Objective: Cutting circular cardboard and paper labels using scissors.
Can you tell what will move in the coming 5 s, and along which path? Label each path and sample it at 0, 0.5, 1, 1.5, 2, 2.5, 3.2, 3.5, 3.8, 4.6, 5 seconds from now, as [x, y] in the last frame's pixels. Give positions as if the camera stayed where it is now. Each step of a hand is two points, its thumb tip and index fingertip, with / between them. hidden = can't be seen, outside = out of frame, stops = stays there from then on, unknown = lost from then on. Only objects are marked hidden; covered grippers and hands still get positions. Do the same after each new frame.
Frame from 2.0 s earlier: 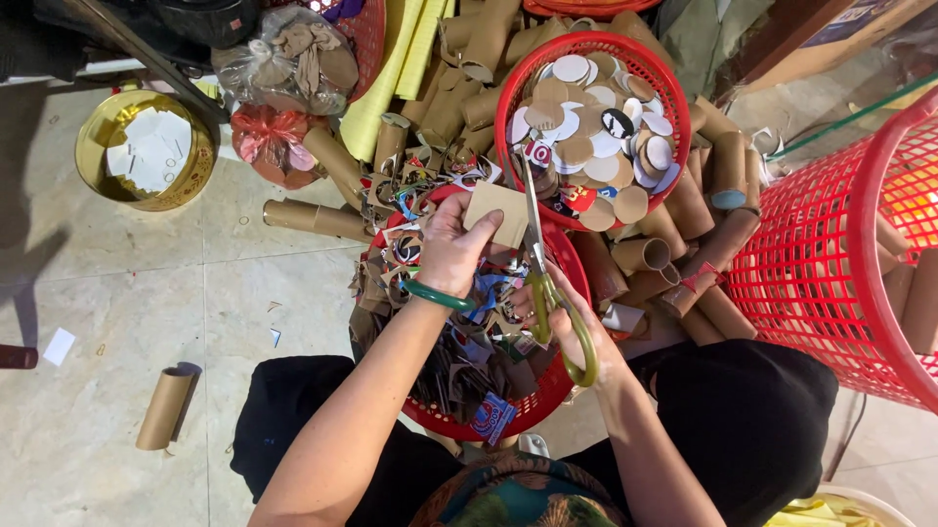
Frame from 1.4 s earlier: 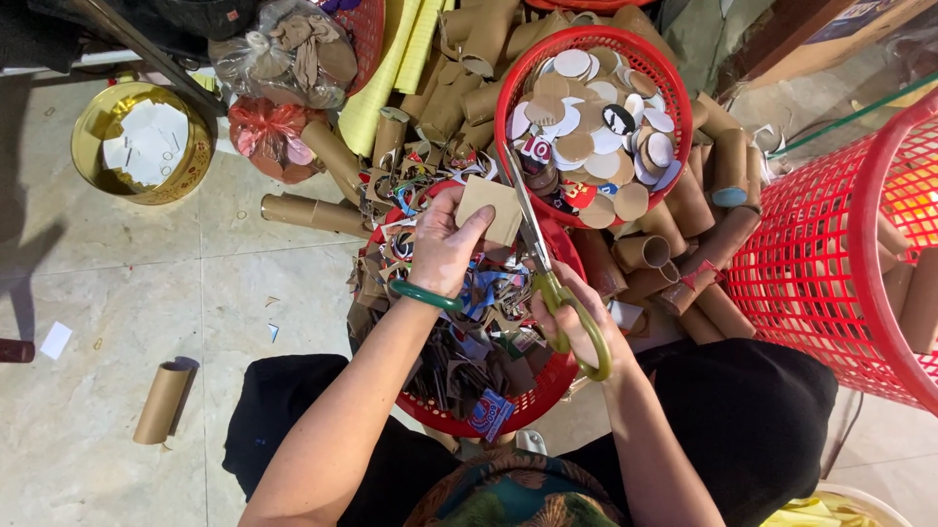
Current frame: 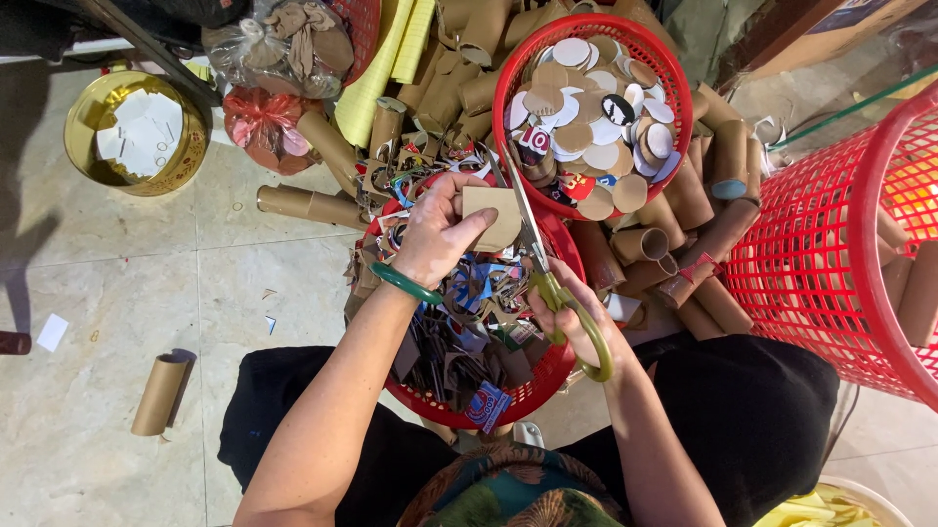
brown cardboard piece: [492, 218] [497, 218] [492, 220] [475, 205] [494, 217] [493, 220] [470, 207] [479, 221] [486, 223] [483, 207] [492, 211]
left hand: [491, 213]/[483, 188] [496, 213]/[487, 197] [496, 215]/[485, 200] [482, 202]/[469, 184] [503, 221]/[502, 202] [504, 233]/[505, 217] [474, 219]/[482, 186] [486, 233]/[494, 206] [489, 236]/[500, 210] [483, 212]/[490, 188] [488, 219]/[493, 189]

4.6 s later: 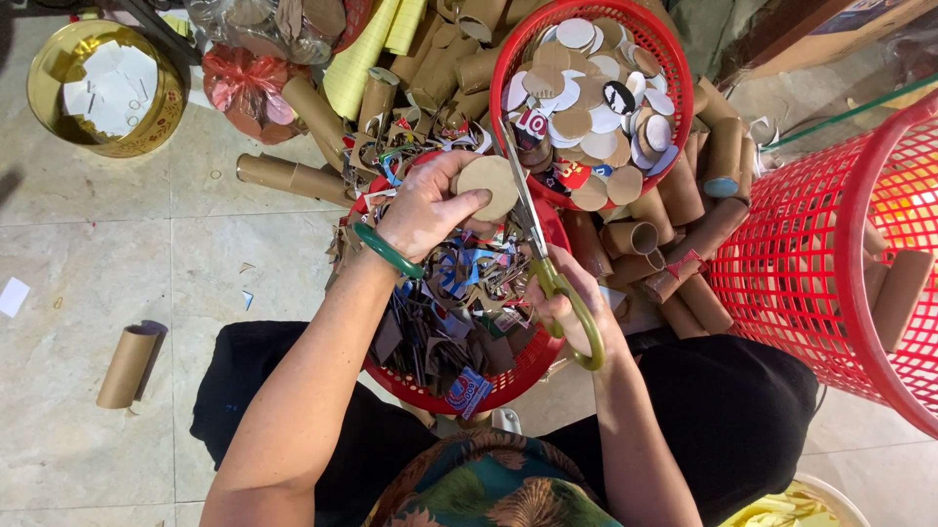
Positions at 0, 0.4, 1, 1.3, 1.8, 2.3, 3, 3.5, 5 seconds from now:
scissors with olive-green handles: [542, 259] [545, 255] [545, 254] [544, 251] [542, 253] [540, 247] [572, 227] [552, 231] [541, 241]
brown cardboard piece: [487, 189] [495, 194] [495, 193] [499, 201] [488, 192] [473, 145] [582, 116] stops
left hand: [488, 194]/[497, 170] [492, 201]/[499, 171] [487, 194]/[495, 167] [490, 198]/[492, 181] [478, 184]/[473, 170] [457, 149]/[445, 141] [430, 235]/[463, 207] [438, 237]/[439, 234] [482, 176]/[472, 133]
right hand: [556, 304]/[524, 255] [568, 302]/[524, 247] [570, 303]/[524, 247] [572, 302]/[529, 239] [565, 293]/[521, 253] [564, 292]/[524, 241] [592, 230]/[559, 224] [556, 243]/[540, 229] [551, 294]/[542, 219]

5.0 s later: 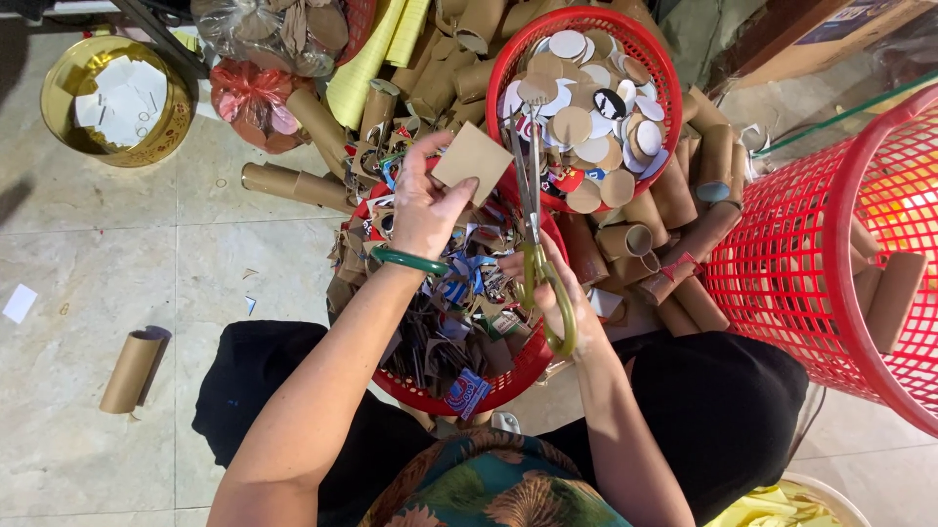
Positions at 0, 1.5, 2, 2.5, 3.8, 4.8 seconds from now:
brown cardboard piece: [472, 162] [485, 178] [487, 180] [486, 183] [489, 189] [482, 196]
left hand: [476, 182]/[466, 141] [492, 193]/[469, 149] [493, 193]/[474, 148] [488, 193]/[479, 149] [479, 183]/[467, 165] [484, 182]/[483, 171]
right hand: [542, 294]/[535, 224] [543, 294]/[525, 229] [558, 295]/[526, 234] [562, 288]/[519, 239] [562, 290]/[519, 241] [560, 298]/[510, 250]

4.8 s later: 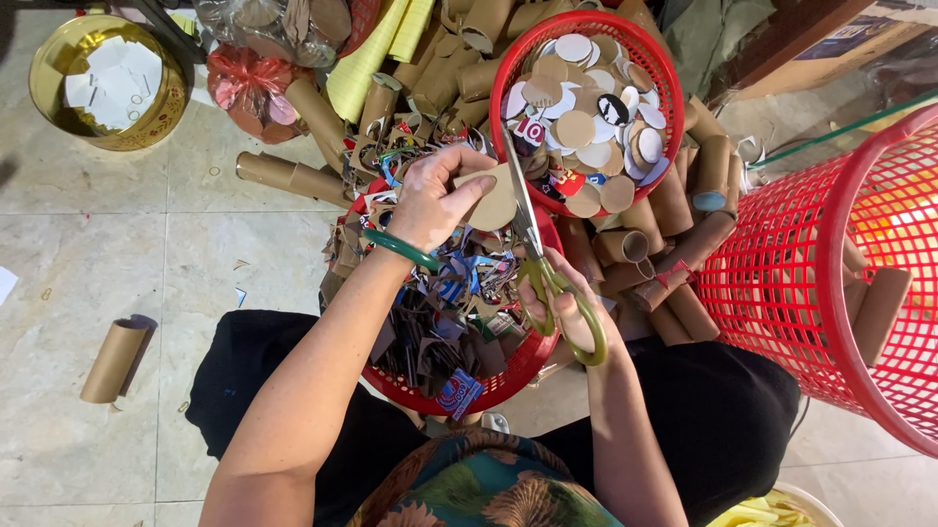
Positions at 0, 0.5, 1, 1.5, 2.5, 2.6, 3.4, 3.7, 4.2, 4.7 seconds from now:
scissors with olive-green handles: [535, 256] [529, 250] [538, 254] [537, 255] [537, 257] [536, 257] [538, 255] [536, 255] [537, 251] [565, 223]
brown cardboard piece: [488, 196] [487, 180] [493, 187] [490, 192] [493, 205] [494, 204] [486, 197] [491, 207] [471, 158] [554, 117]
left hand: [491, 182]/[490, 171] [492, 185]/[488, 164] [500, 195]/[503, 171] [497, 206]/[505, 175] [487, 207]/[498, 185] [493, 212]/[500, 192] [484, 199]/[487, 186] [487, 208]/[492, 189] [466, 169]/[462, 163] [451, 184]/[451, 174]
right hand: [567, 302]/[514, 251] [563, 295]/[514, 242] [566, 295]/[517, 248] [567, 303]/[517, 249] [576, 304]/[519, 244] [576, 303]/[517, 247] [573, 291]/[516, 253] [577, 296]/[514, 248] [567, 285]/[519, 248] [579, 227]/[550, 223]

